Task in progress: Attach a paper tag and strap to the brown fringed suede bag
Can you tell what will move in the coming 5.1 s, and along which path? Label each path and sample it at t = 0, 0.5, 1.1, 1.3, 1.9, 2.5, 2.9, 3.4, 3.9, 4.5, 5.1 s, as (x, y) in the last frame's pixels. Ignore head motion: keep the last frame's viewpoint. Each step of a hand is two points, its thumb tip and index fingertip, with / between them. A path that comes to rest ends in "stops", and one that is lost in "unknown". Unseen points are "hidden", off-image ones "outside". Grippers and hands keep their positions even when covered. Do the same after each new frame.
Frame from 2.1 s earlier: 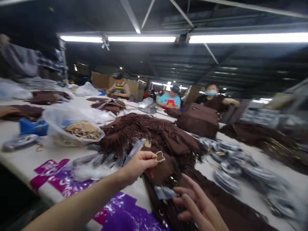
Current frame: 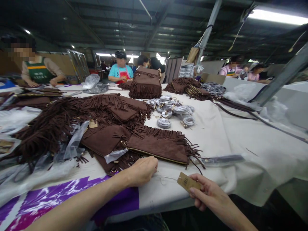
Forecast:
brown fringed suede bag: (160, 148) (160, 148) (160, 148) (160, 148) (153, 143) (157, 147) (160, 149) (160, 151) (160, 149) (160, 147) (157, 146)
brown paper tag with string: (189, 184) (201, 191) (204, 197) (204, 198) (207, 203) hidden hidden hidden (174, 215) (178, 218) (193, 200)
left hand: (154, 170)/(154, 173) (154, 164)/(154, 166) (171, 171)/(174, 175) (179, 173)/(180, 177) (184, 152)/(188, 151) (191, 157)/(191, 158) (186, 172)/(184, 180) (187, 175)/(182, 185) (175, 172)/(180, 170) (176, 173)/(181, 169) (181, 160)/(181, 164)
right hand: (188, 190)/(186, 183) (205, 199)/(199, 188) (176, 180)/(175, 187) (190, 184)/(192, 194) (202, 167)/(199, 172) (204, 170)/(206, 178) (202, 183)/(198, 187) (187, 188)/(179, 182) (196, 181)/(192, 186) (189, 174)/(188, 181) (189, 171)/(188, 174)

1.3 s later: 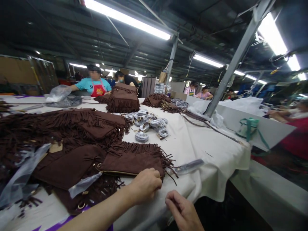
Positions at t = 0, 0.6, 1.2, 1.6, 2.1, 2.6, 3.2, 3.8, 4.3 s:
brown fringed suede bag: (134, 161) (131, 161) (135, 165) (137, 167) (137, 169) (138, 166) (137, 164) (135, 163) (134, 165)
brown paper tag with string: (179, 210) (182, 215) hidden hidden hidden outside outside (169, 216) (179, 196)
left hand: (156, 189)/(158, 193) (161, 165)/(164, 163) (167, 169)/(167, 170) (162, 187)/(160, 195) (163, 189)/(159, 202) (153, 189)/(157, 186) (154, 190)/(158, 184) (158, 174)/(158, 179) (155, 158)/(155, 164)
right hand: (166, 199)/(169, 209) (176, 178)/(174, 183) (177, 180)/(179, 188) (176, 195)/(173, 200) (164, 204)/(156, 200) (171, 194)/(168, 200) (165, 188)/(164, 196) (165, 185)/(165, 188) (158, 168)/(158, 175)

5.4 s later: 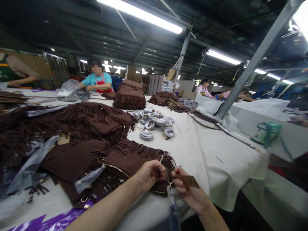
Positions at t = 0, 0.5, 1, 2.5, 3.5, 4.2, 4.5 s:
brown fringed suede bag: (136, 162) (135, 162) (140, 170) outside stops
brown paper tag with string: (190, 182) (175, 174) (149, 159) hidden hidden hidden hidden
left hand: (161, 165)/(161, 168) (166, 172)/(170, 165) (145, 156)/(149, 158) outside outside outside outside
right hand: (179, 169)/(176, 171) (168, 175)/(167, 176) (167, 179)/(166, 175) unknown

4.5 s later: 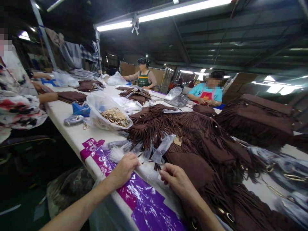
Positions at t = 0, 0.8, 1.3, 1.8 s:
thin clear plastic tag fastener: (157, 171) outside outside hidden
left hand: (136, 165)/(140, 170) outside outside outside

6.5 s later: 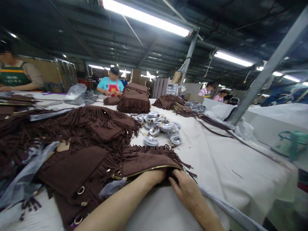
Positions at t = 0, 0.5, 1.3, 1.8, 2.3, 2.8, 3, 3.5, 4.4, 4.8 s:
brown fringed suede bag: (150, 162) (153, 159) (152, 168) (151, 167) (150, 160) stops
coiled strap in plastic wrap: (151, 141) (151, 141) (130, 160) (135, 165) (150, 188) (158, 196) (158, 196) (156, 198) (157, 198) (159, 200)
right hand: (173, 177)/(171, 179) (169, 174)/(166, 180) (166, 176)/(168, 183) (168, 174)/(168, 180) (169, 171)/(169, 176) (169, 176)/(172, 182) (169, 176)/(173, 183) (167, 173)/(168, 179) (178, 171)/(177, 167) (186, 174)/(184, 175)

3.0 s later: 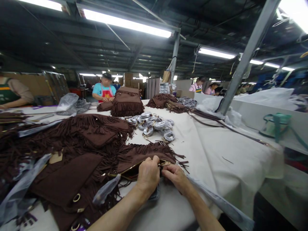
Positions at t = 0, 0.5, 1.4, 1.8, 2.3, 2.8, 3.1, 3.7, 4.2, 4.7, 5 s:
coiled strap in plastic wrap: (153, 192) (150, 194) (150, 194) (152, 195) (152, 195) (152, 195) (151, 196) (146, 191) (144, 198) (141, 177) hidden
left hand: (156, 167)/(157, 165) (156, 168)/(163, 169) (163, 166)/(160, 167) (168, 174)/(173, 171) (164, 170)/(168, 172) (164, 172)/(169, 175) (164, 172)/(166, 174) (161, 172)/(165, 175) (153, 173)/(158, 170) (131, 166)/(133, 170) (129, 171)/(130, 175)
right hand: (163, 171)/(166, 178) (160, 169)/(162, 174) (169, 165)/(169, 162) (175, 167)/(175, 168) (169, 168)/(169, 164) (168, 169)/(168, 170) (168, 168)/(169, 169) (166, 172)/(166, 177) (157, 191)/(152, 182) (143, 182)/(140, 179) (140, 179)/(134, 180)

